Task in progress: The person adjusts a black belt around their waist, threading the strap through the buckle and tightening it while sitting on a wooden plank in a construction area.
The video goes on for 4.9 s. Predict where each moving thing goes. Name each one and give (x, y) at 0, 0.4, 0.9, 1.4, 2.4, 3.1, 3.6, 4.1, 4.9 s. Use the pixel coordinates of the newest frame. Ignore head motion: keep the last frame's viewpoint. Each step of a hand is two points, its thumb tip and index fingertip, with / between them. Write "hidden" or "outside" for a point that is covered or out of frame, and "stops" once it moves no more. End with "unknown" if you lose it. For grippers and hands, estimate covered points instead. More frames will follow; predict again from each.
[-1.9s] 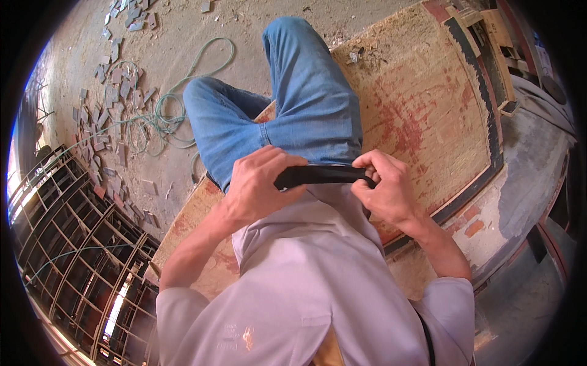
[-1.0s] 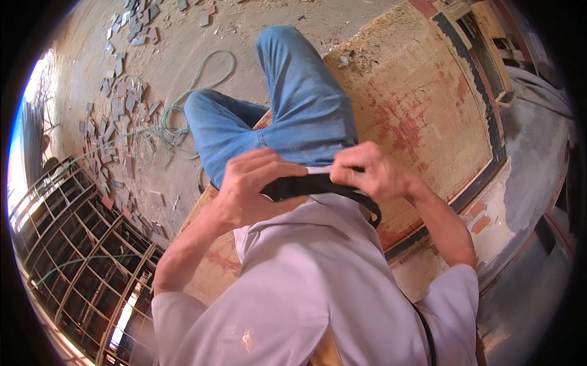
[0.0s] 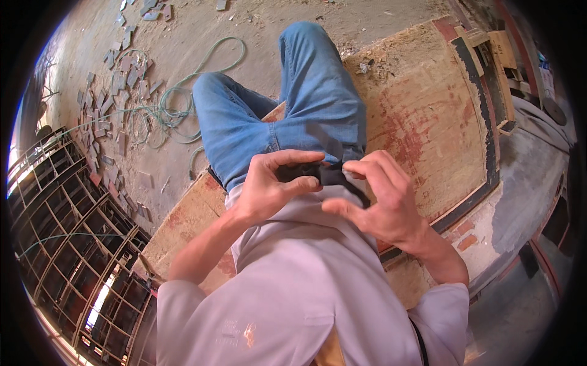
black webbing belt with buckle: (328, 174) (335, 186) (335, 169) (384, 138) (159, 232) (229, 137) (178, 84) (299, 93) (314, 95)
left hand: (319, 181)/(319, 155) (324, 186)/(325, 174) (326, 171)/(317, 153) (218, 190)/(209, 196) (156, 248)/(182, 219) (233, 147)/(248, 151) (117, 166)/(216, 124) (311, 98)/(292, 51) (311, 109)/(315, 81)
right hand: (334, 192)/(353, 172) (353, 196)/(370, 199) (353, 181)/(368, 160) (395, 108)/(342, 103) (261, 132)/(252, 153) (336, 63)/(305, 87) (279, 99)/(268, 132) (334, 95)/(336, 76) (322, 109)/(326, 91)

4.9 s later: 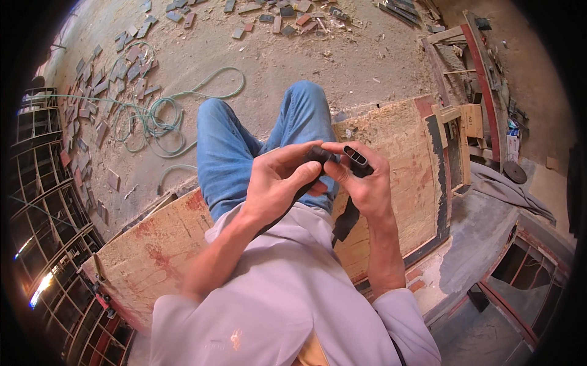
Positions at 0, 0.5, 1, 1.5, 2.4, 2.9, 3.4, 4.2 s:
black webbing belt with buckle: (321, 156) (317, 156) (326, 168) (309, 167) (276, 156) (266, 186) (260, 201) (257, 207)
left hand: (319, 166)/(323, 145) (298, 161)/(286, 110) (306, 178)/(302, 121) (294, 182)/(300, 161) (268, 164)/(275, 144) (238, 183)/(255, 148) (255, 220)/(257, 181) (250, 222)/(249, 193)
right hand: (325, 167)/(329, 154) (314, 172)/(324, 131) (334, 145)/(329, 153) (323, 162)/(329, 169) (278, 185)/(282, 175) (273, 190)/(276, 192) (271, 209)/(276, 207) (268, 206)/(270, 200)

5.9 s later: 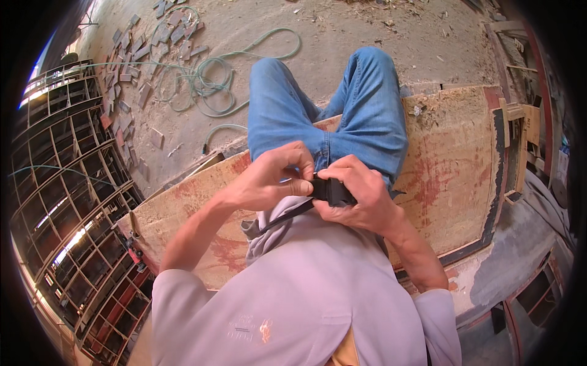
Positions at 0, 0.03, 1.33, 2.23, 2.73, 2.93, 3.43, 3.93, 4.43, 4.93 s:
black webbing belt with buckle: (328, 190) (328, 189) (330, 193) (317, 158) (309, 163) (309, 156) (307, 161) (312, 165) (302, 174) (302, 180)
left hand: (312, 191)/(306, 179) (312, 190)/(306, 179) (312, 190)/(307, 183) (307, 160)/(311, 168) (299, 168)/(309, 171) (317, 178)/(300, 137) (312, 170)/(304, 147) (309, 179)/(304, 154) (306, 183)/(308, 158) (301, 192)/(299, 170)
right hand: (319, 200)/(326, 173) (320, 200)/(326, 174) (315, 209)/(330, 184) (312, 163)/(330, 162) (313, 148)/(328, 164) (321, 138)/(330, 158) (323, 154)/(328, 163) (330, 147)/(343, 158) (330, 179)/(311, 164) (312, 183)/(315, 170)

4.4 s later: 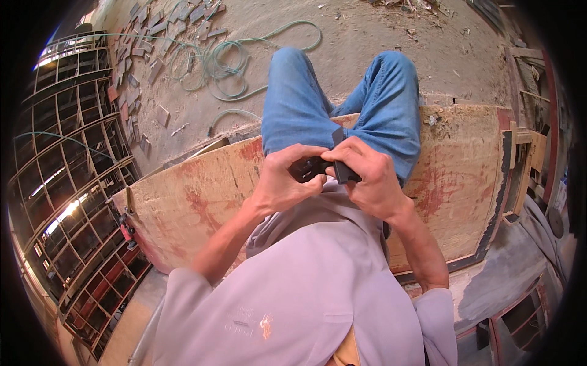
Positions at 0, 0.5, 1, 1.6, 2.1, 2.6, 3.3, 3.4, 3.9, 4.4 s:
black webbing belt with buckle: (317, 167) (316, 172) (304, 177) (296, 178) (293, 183) (284, 181) (267, 200) (272, 205) (279, 203) (284, 203)
left hand: (320, 176)/(325, 152) (313, 185)/(314, 163) (292, 190)/(293, 173) (286, 192)/(282, 176) (289, 200)/(284, 183) (276, 200)/(275, 187) (269, 207)/(261, 186) (269, 210)/(261, 187) (269, 209)/(269, 197) (271, 208)/(270, 197)
right hand: (345, 175)/(329, 157) (327, 177)/(332, 164) (336, 174)/(328, 166) (325, 185)/(316, 179) (305, 199)/(297, 191) (300, 193)/(294, 188) (291, 190)/(251, 182) (293, 199)/(253, 191) (291, 195)/(293, 189) (300, 198)/(299, 191)

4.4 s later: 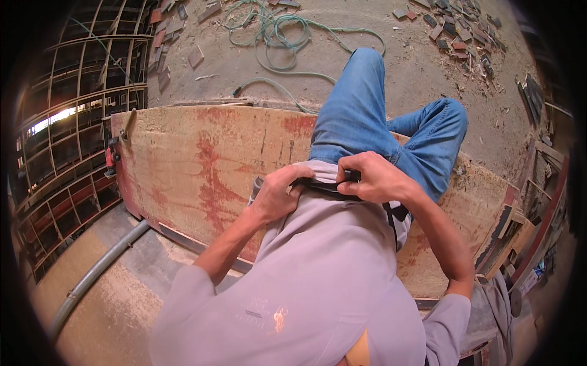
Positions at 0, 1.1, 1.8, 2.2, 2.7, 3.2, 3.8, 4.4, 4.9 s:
black webbing belt with buckle: (323, 187) (323, 185) (359, 182) (349, 162) (310, 181) (321, 184) (351, 178) (357, 170) (341, 175)
left hand: (302, 187)/(309, 175) (263, 205)/(263, 194) (268, 198)/(274, 186) (286, 196)/(294, 176) (293, 191)/(300, 171) (306, 193)/(309, 184) (330, 192)/(335, 153) (330, 187)/(328, 158) (323, 197)/(334, 158)
right hand: (345, 188)/(344, 181) (374, 168)/(378, 169) (447, 175)/(449, 174) (438, 146)/(442, 133) (317, 181)/(319, 173) (336, 179)/(337, 173) (377, 188)/(384, 159) (392, 185)/(392, 169) (356, 187)/(354, 169)

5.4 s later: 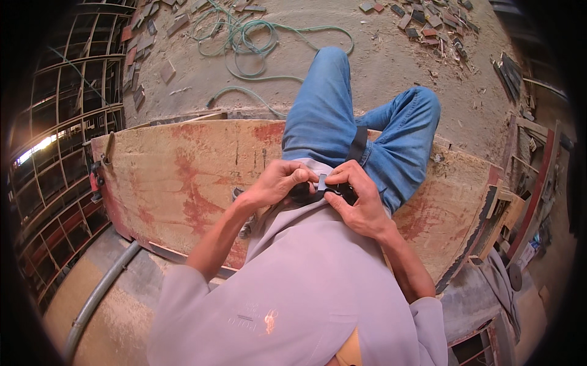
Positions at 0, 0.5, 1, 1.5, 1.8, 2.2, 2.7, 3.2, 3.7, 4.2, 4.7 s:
black webbing belt with buckle: (317, 190) (319, 192) (311, 191) (295, 212) (358, 201) (364, 195) (365, 200) (351, 197) (360, 197) (359, 193) (355, 201)
left hand: (310, 172)/(316, 179) (319, 182)/(318, 184) (270, 188)/(279, 190) (249, 188)/(271, 191) (355, 190)/(363, 186) (357, 205)/(360, 189) (356, 209)/(358, 188) (351, 222)/(346, 168) (338, 174)/(333, 176) (351, 197)/(342, 193) (346, 218)/(353, 193)
right hand: (329, 196)/(330, 182) (332, 201)/(336, 188) (416, 179)/(403, 174) (507, 288)/(503, 271) (401, 181)/(396, 168) (372, 204)/(374, 185) (362, 215)/(358, 195) (387, 216)/(394, 211) (436, 192)/(443, 185) (444, 180)/(455, 171) (368, 198)/(368, 198)

